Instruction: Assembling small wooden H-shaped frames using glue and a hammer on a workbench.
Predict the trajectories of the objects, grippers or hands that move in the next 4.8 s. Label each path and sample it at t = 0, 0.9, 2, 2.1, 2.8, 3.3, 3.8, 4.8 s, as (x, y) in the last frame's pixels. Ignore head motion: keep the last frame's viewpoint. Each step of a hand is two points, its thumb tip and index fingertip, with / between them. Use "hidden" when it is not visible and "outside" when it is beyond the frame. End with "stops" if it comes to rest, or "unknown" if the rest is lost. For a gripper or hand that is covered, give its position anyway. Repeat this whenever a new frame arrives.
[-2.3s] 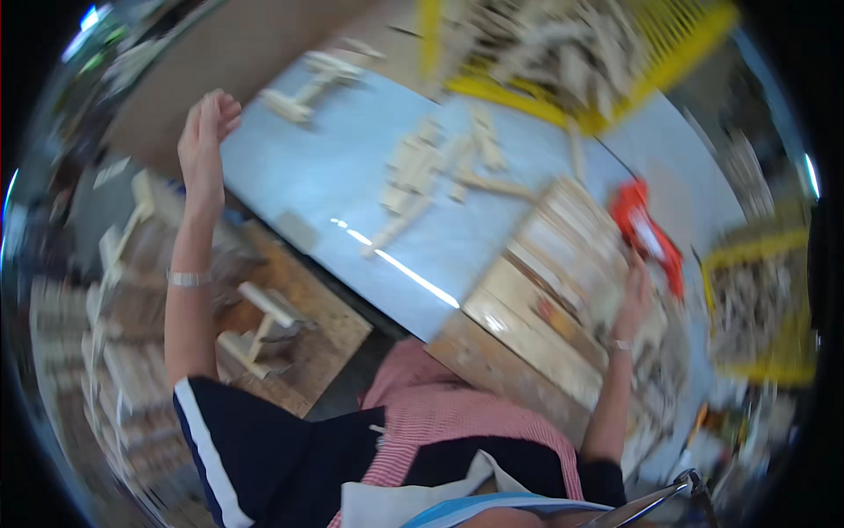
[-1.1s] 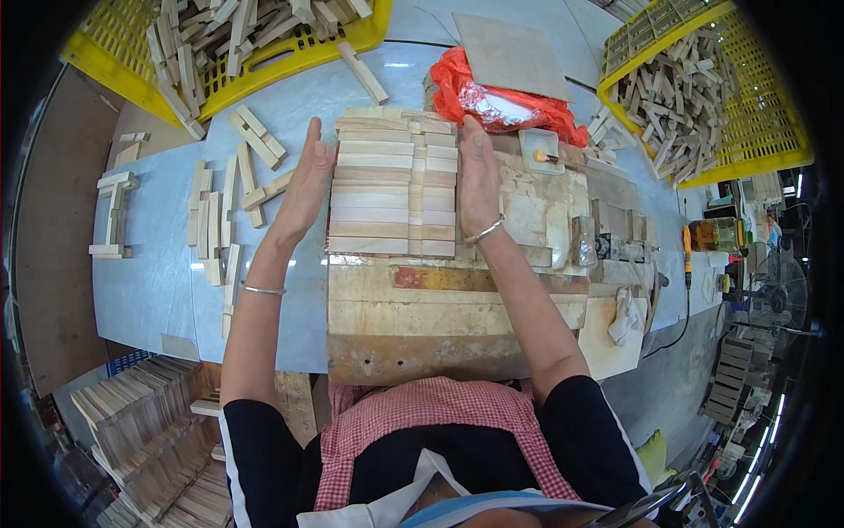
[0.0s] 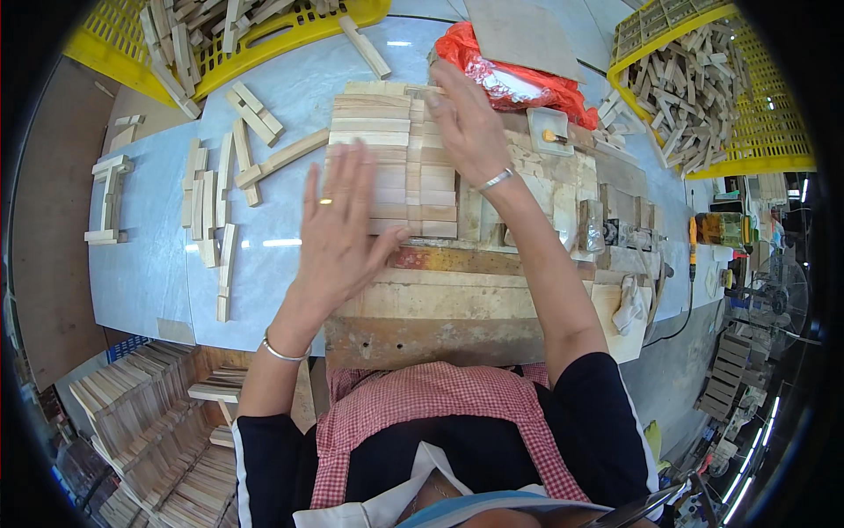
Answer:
glue brush with wooden handle: (564, 140) (564, 140) (564, 140) (564, 140) (569, 130) (551, 70) (540, 69) (547, 70)
left hand: (403, 227)/(379, 156) (366, 242)/(319, 173) (394, 145)/(381, 103) (384, 148)/(372, 108) (377, 147)/(365, 109) (377, 149)/(363, 111) unknown
right hand: (426, 102)/(432, 75) (429, 240)/(463, 181) (426, 121)/(407, 98) (440, 119)/(421, 98) (572, 137)/(568, 126) (542, 64)/(540, 69) (534, 58)/(524, 71) (545, 56)/(532, 66)

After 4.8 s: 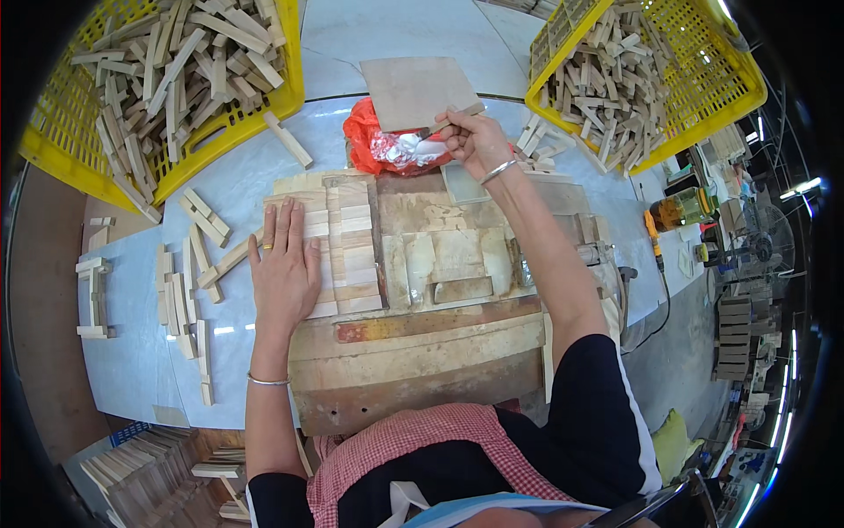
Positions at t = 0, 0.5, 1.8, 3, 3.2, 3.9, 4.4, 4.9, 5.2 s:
glue brush with wooden handle: (448, 123) (356, 158) (352, 270) (362, 321) (363, 318) (361, 316) (344, 156) (341, 155) (338, 191)
right hand: (444, 110)/(435, 123) (341, 160)/(352, 164) (356, 288)/(351, 288) (355, 320)/(355, 315) (355, 317)/(355, 311) (349, 310)/(355, 305) (330, 152)/(347, 171) (329, 156)/(347, 166) (327, 198)/(339, 199)

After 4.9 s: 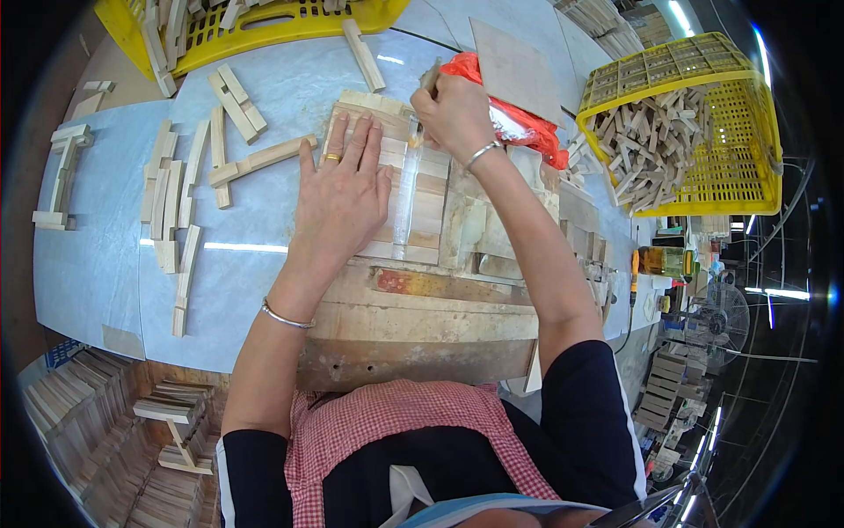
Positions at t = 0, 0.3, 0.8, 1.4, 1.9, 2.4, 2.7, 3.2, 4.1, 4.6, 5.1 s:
glue brush with wooden handle: (427, 95) (422, 130) (442, 123) (434, 124) (416, 261) (410, 226) (407, 249) (403, 235) (545, 187) stops
white wiping cloth: (580, 327) (580, 327) (580, 327) (580, 327) (580, 327) (580, 327) (580, 327) (580, 327) (580, 327) (583, 312) (449, 131)
right hand: (417, 91)/(427, 108) (411, 131)/(420, 138) (438, 115)/(434, 142) (429, 121)/(426, 137) (417, 257)/(413, 256) (399, 226)/(407, 221) (401, 243)/(410, 243) (397, 243)/(400, 239) (592, 289)/(597, 279) (572, 308)/(581, 300) (446, 146)/(442, 120)

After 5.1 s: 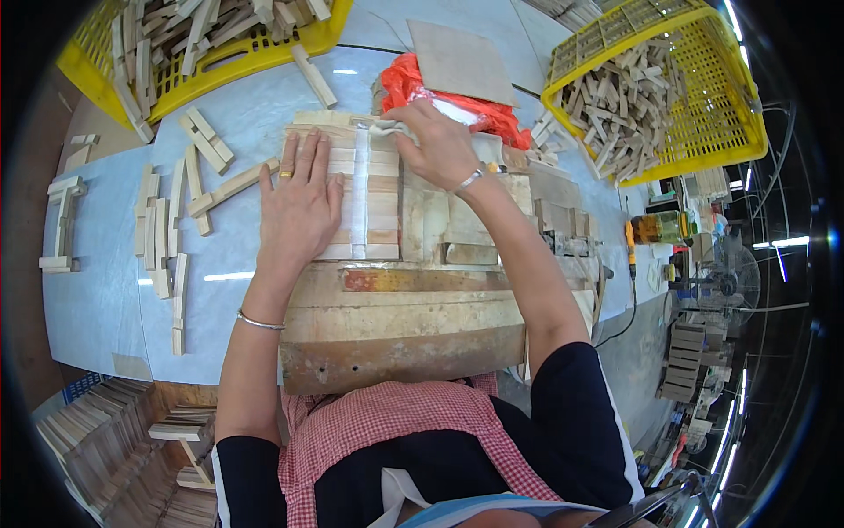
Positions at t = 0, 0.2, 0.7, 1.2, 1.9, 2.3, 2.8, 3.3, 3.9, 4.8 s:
white wiping cloth: (389, 129) (378, 132) (373, 139) (376, 237) (363, 236) (377, 105) (325, 114) (574, 191) (576, 310) (573, 310)
right hand: (396, 145)/(389, 121) (390, 142)/(383, 120) (389, 159)/(372, 145) (396, 252)/(372, 243) (384, 233)/(362, 223) (393, 128)/(370, 119) (340, 121)/(333, 114) (562, 202)/(571, 184) (579, 296)/(584, 287) (559, 159)/(564, 152)

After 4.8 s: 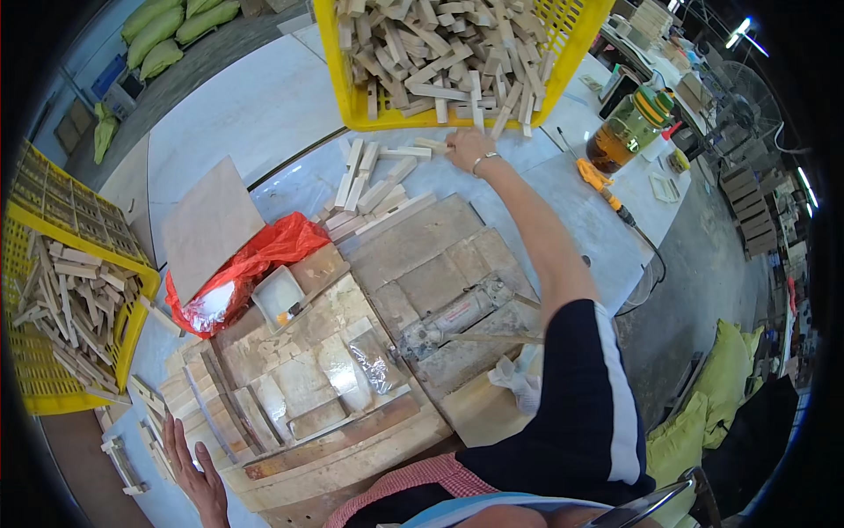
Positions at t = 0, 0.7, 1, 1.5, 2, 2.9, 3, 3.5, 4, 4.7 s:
glue brush with wooden handle: (310, 297) (310, 297) (310, 297) (310, 297) (310, 297) (310, 297) (308, 296) (312, 270) (293, 300) (293, 300)
notched wooden slat: hidden hidden hidden (229, 465) (229, 465) (229, 465) (229, 465) (229, 465) (230, 457) (266, 378)
bunch of short wooden sticks: (376, 174) (386, 219) (343, 240) (361, 228) stops
left hand: (192, 446)/(175, 422) (201, 475)/(179, 453) (216, 486)/(191, 467) outside/(329, 523) outside (328, 526)/(328, 521) (328, 525)/(329, 520) (333, 525)/(329, 521) outside outside/(290, 524)
right hand: (445, 158)/(448, 143) (363, 207)/(367, 194) (354, 248)/(340, 226) (463, 507)/(464, 503) (454, 474)/(451, 470) (393, 240)/(385, 237) (351, 249)/(339, 245) (347, 253)/(335, 249) (236, 461)/(227, 452) (250, 365)/(255, 326)

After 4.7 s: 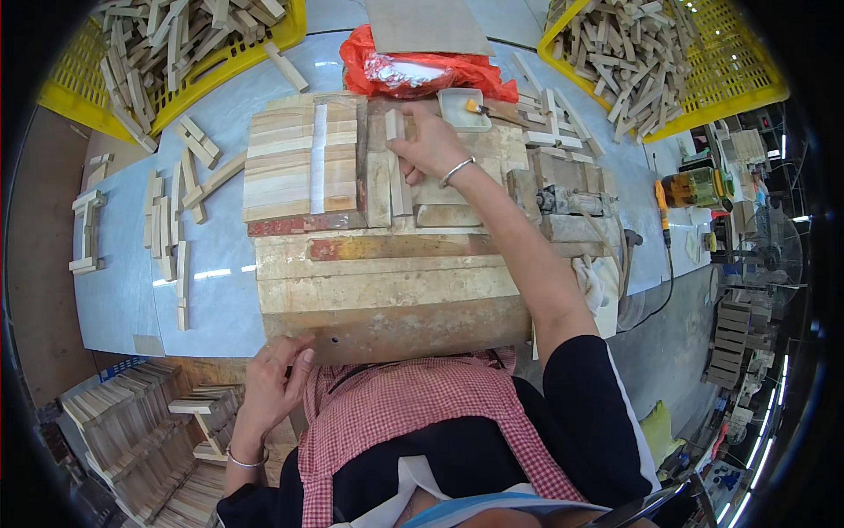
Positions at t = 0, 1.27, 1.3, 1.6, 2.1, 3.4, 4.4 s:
notched wooden slat: (398, 162) (389, 176) (387, 177) (392, 175) (395, 171) (398, 171) (389, 167)
short wooden crosspiece: (554, 140) (554, 140) (553, 138) (547, 128) (448, 190) (453, 192) (442, 196)
left hand: (306, 353)/(308, 341) (373, 209)/(397, 177) (373, 210)/(397, 178) (372, 207)/(398, 176) (378, 200)/(401, 173) (433, 206)/(426, 174) (392, 196)/(408, 159)
right hand: (388, 143)/(405, 120) (476, 130)/(465, 113) (511, 124)/(502, 108) (562, 148)/(563, 130) (476, 197)/(463, 184) (485, 190)/(467, 176) (459, 196)/(449, 189)

